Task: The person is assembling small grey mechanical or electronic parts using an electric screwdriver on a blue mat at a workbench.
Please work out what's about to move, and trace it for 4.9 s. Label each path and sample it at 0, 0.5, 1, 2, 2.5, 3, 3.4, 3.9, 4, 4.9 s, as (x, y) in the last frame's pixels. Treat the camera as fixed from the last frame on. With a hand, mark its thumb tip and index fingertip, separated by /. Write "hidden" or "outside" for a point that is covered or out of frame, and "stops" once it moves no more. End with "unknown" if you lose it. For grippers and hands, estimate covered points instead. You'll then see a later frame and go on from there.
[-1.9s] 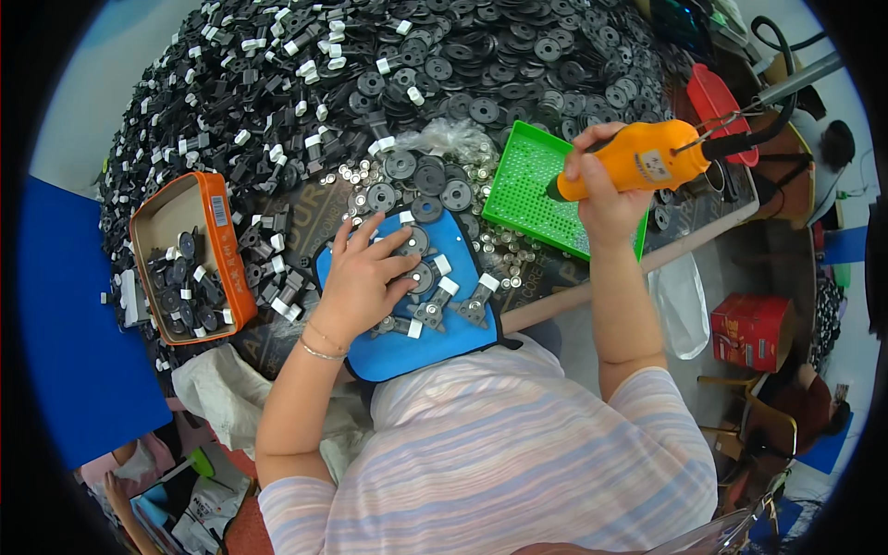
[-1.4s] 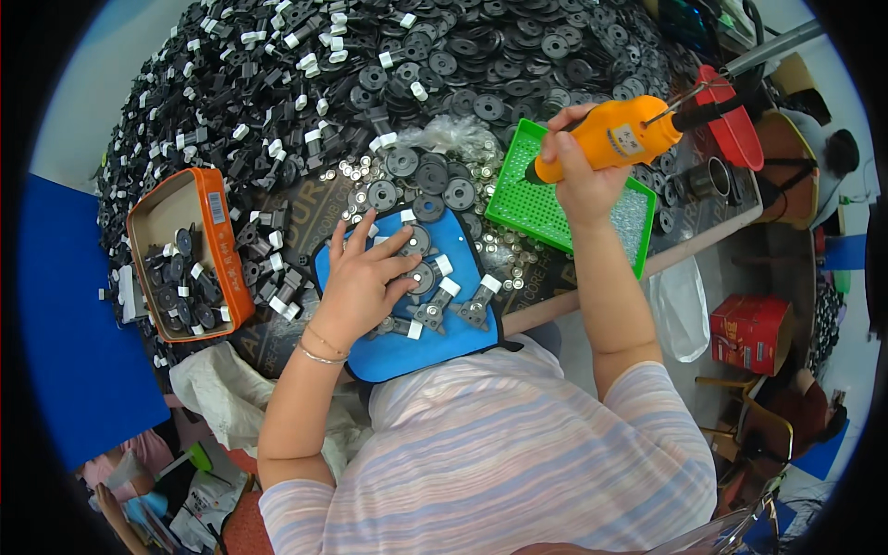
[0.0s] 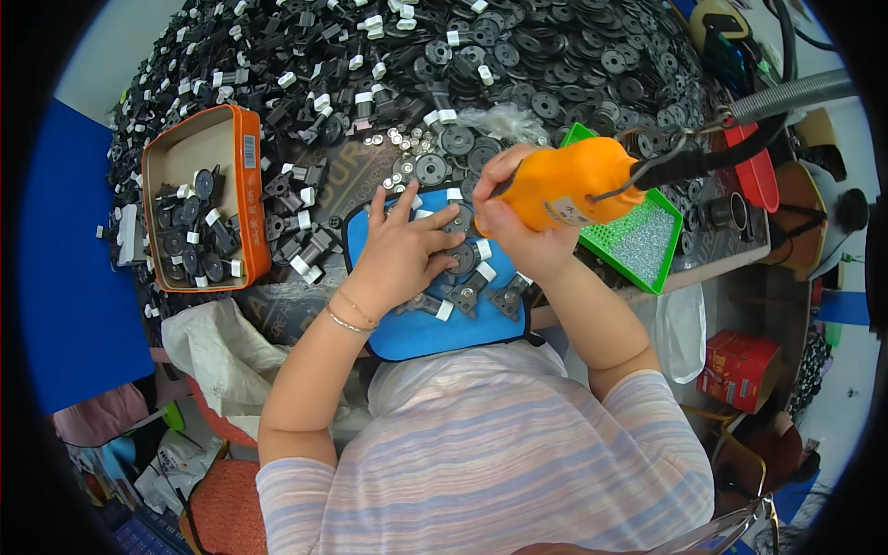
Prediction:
orange electric screwdriver: (562, 187) (548, 171) (664, 166) (622, 240) (565, 235) (672, 205) (689, 189) (665, 161) (662, 159) (718, 215)
left hand: (449, 266)/(458, 242) (449, 264)/(457, 240) (446, 263)/(454, 239) (448, 264)/(456, 240) (447, 263)/(455, 239) (448, 261)/(458, 236) (454, 256)/(460, 237) (486, 298)/(490, 281) (494, 312)/(499, 295) (528, 331)/(532, 316)
right hand: (475, 207)/(496, 169) (476, 208)/(487, 166) (613, 154)/(639, 134) (533, 251)/(551, 205) (467, 258)/(478, 228) (624, 232)/(627, 172) (646, 175)/(671, 155) (622, 148)/(641, 130) (617, 145)/(637, 128) (681, 203)/(699, 170)

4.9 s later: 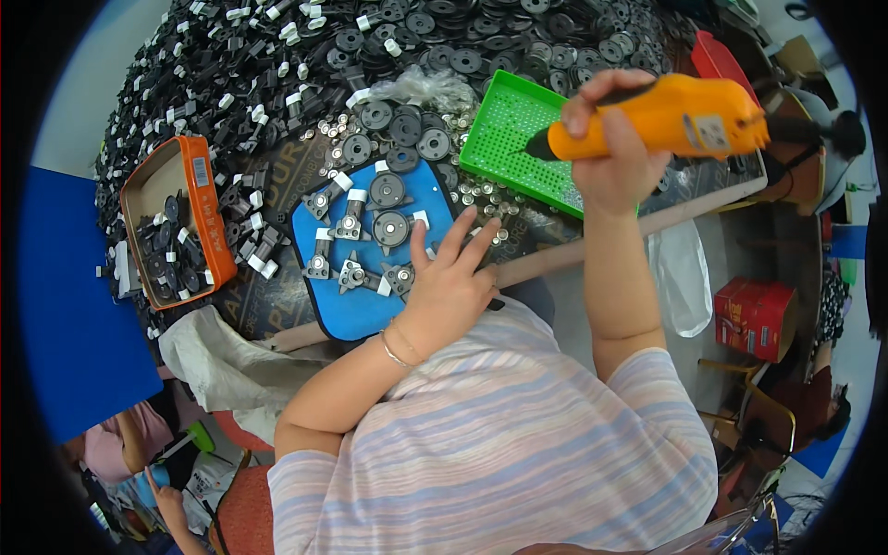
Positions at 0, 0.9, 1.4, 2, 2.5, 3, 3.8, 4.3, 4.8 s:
orange electric screwdriver: (656, 121) (661, 191) (624, 218) (485, 220) (488, 201) (485, 203) (633, 203) (636, 207) (525, 249)
grey plastic disc cover: (405, 130) (405, 130) (405, 130) (405, 130) (405, 130) (405, 130) (405, 195) (407, 244) (405, 275)
left hand: (491, 297)/(490, 279) (464, 282)/(465, 252) (414, 299)/(400, 252) (355, 293)/(335, 257) (375, 313)/(372, 282) (376, 318)/(370, 280) (440, 169)/(448, 135) (408, 261)/(429, 211) (407, 298)/(415, 245)
right hand: (602, 115)/(618, 73) (605, 212)/(614, 155) (613, 273)/(568, 180) (448, 266)/(431, 191) (461, 243)/(445, 174) (460, 243)/(443, 176) (601, 218)/(599, 160) (616, 234)/(599, 163) (478, 308)/(458, 222)

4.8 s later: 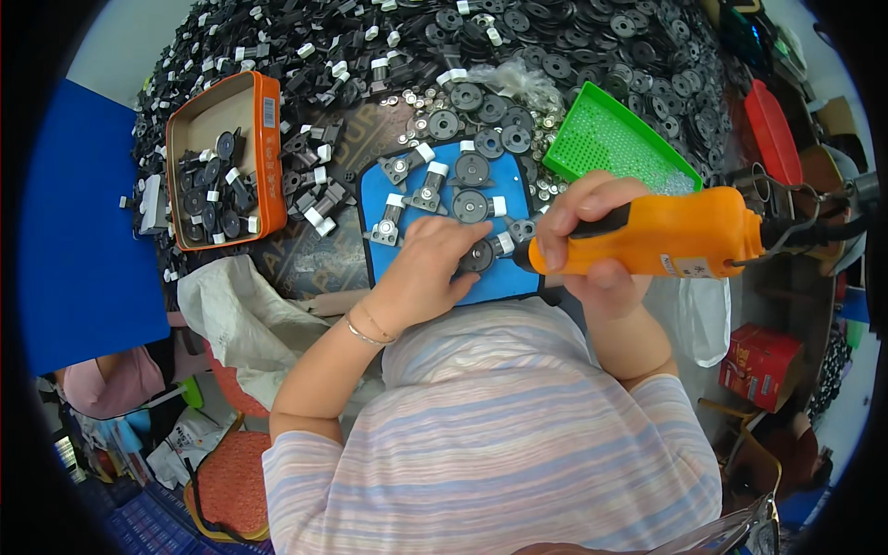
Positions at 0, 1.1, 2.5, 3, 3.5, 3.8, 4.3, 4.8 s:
orange electric screwdriver: (647, 234) (587, 213) (580, 212) (706, 193) (703, 231) (717, 239) (734, 229) (721, 175)
left hand: (469, 280)/(491, 228) (485, 276)/(472, 238) (487, 274)/(472, 237) (487, 277)/(475, 240) (542, 267)/(552, 249) (557, 255)/(560, 253) (510, 244)/(525, 232) (422, 280)/(420, 273)
right hand: (602, 280)/(585, 202) (503, 250)/(504, 190) (476, 252)/(490, 212) (710, 243)/(671, 159) (681, 252)/(666, 194) (698, 257)/(688, 204) (697, 275)/(748, 230) (548, 260)/(553, 239)

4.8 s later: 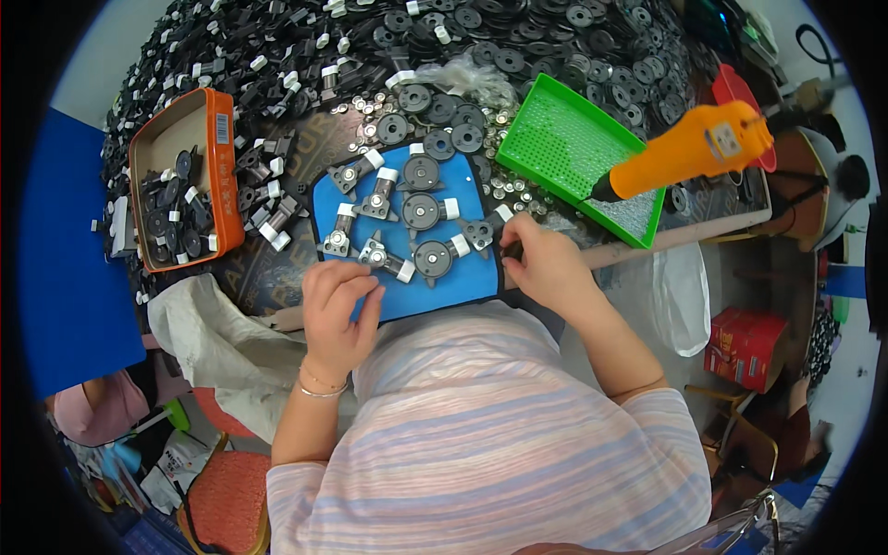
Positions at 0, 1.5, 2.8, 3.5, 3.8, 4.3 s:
grey plastic disc cover: hidden hidden hidden (503, 47) (468, 163) (481, 203)
right hand: (508, 260)/(511, 239) (517, 237)/(530, 217) (498, 229)/(496, 216) (504, 52)/(506, 38) (469, 176)/(466, 157) (493, 205)/(487, 196)

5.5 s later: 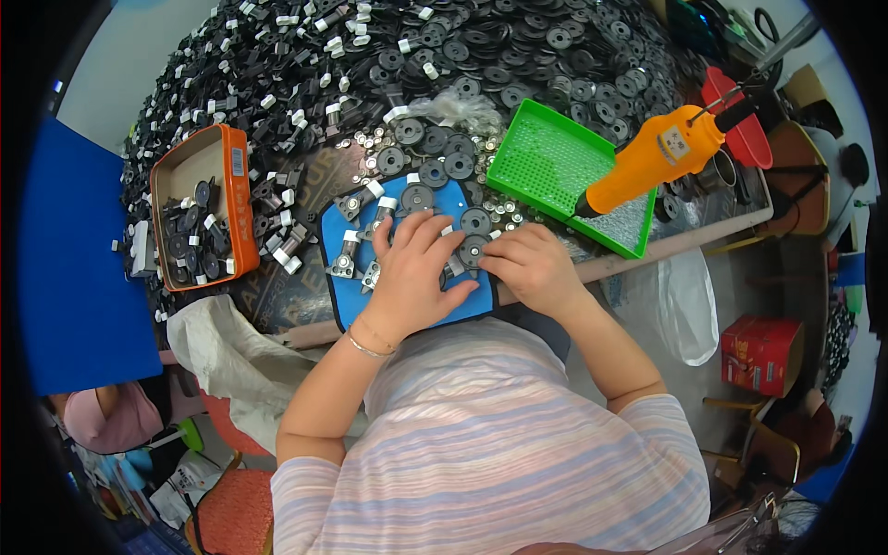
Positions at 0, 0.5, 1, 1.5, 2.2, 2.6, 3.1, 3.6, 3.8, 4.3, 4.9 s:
orange electric screwdriver: (655, 158) (655, 153) (644, 142) (637, 149) (621, 192) (579, 196) (563, 190) (651, 164) (646, 165) (638, 160) (678, 189)
left hand: (468, 283)/(461, 241) (479, 274)/(474, 234) (476, 276)/(471, 239) (476, 274)/(471, 240) (478, 275)/(475, 239) (481, 273)/(476, 239) (480, 271)/(478, 241) (476, 275)/(475, 238) (475, 276)/(473, 239) (480, 258)/(474, 226) (471, 205)/(478, 204)
right hand: (498, 271)/(488, 262) (592, 181)/(638, 132) (578, 148)/(603, 123) (572, 150)/(596, 132) (538, 202)/(561, 177) (496, 221)/(512, 197) (490, 232)/(501, 200) (586, 164)/(612, 143) (579, 167)/(605, 145) (574, 163)/(603, 139) (626, 179)/(651, 158)

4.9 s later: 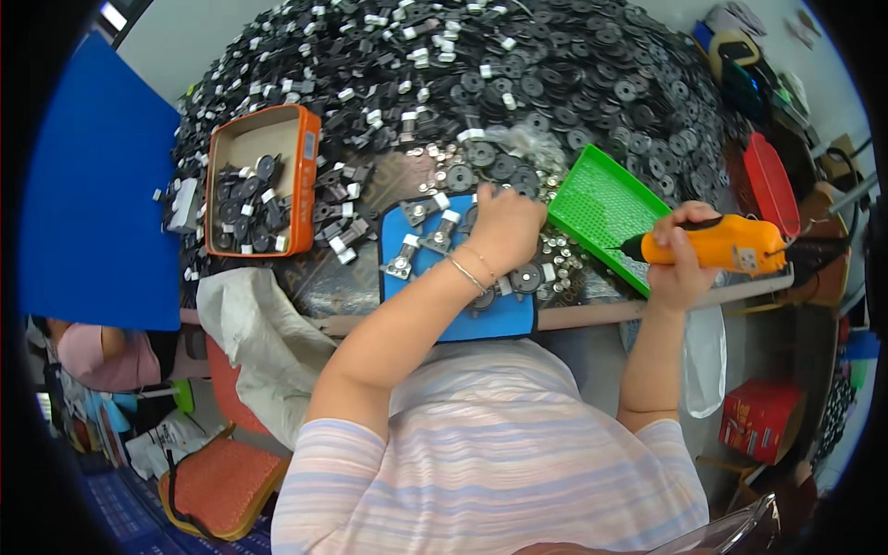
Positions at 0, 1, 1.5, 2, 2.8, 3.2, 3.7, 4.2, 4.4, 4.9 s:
orange electric screwdriver: (712, 246) (576, 195) (522, 169) (489, 163) (553, 115) (677, 182) (669, 170) (657, 160) stops
grey plastic disc cover: hidden (438, 238) (443, 238) (446, 240) (445, 240) (456, 241) stops
left hand: (523, 232)/(530, 232) (443, 262)/(441, 224) (445, 259)/(446, 225) (446, 259)/(445, 227) (441, 260)/(448, 226) (462, 258)/(449, 229) (453, 266)/(437, 226) (433, 253)/(416, 218) (427, 248)/(410, 216) (451, 231)/(445, 204)
right hand: (669, 231)/(692, 215) (498, 210)/(520, 176) (445, 193)/(465, 161) (425, 193)/(438, 169) (519, 163)/(485, 112) (647, 178)/(659, 141) (638, 151)/(654, 144) (628, 143)/(639, 136) (627, 143)/(639, 135) (640, 146)/(650, 135)

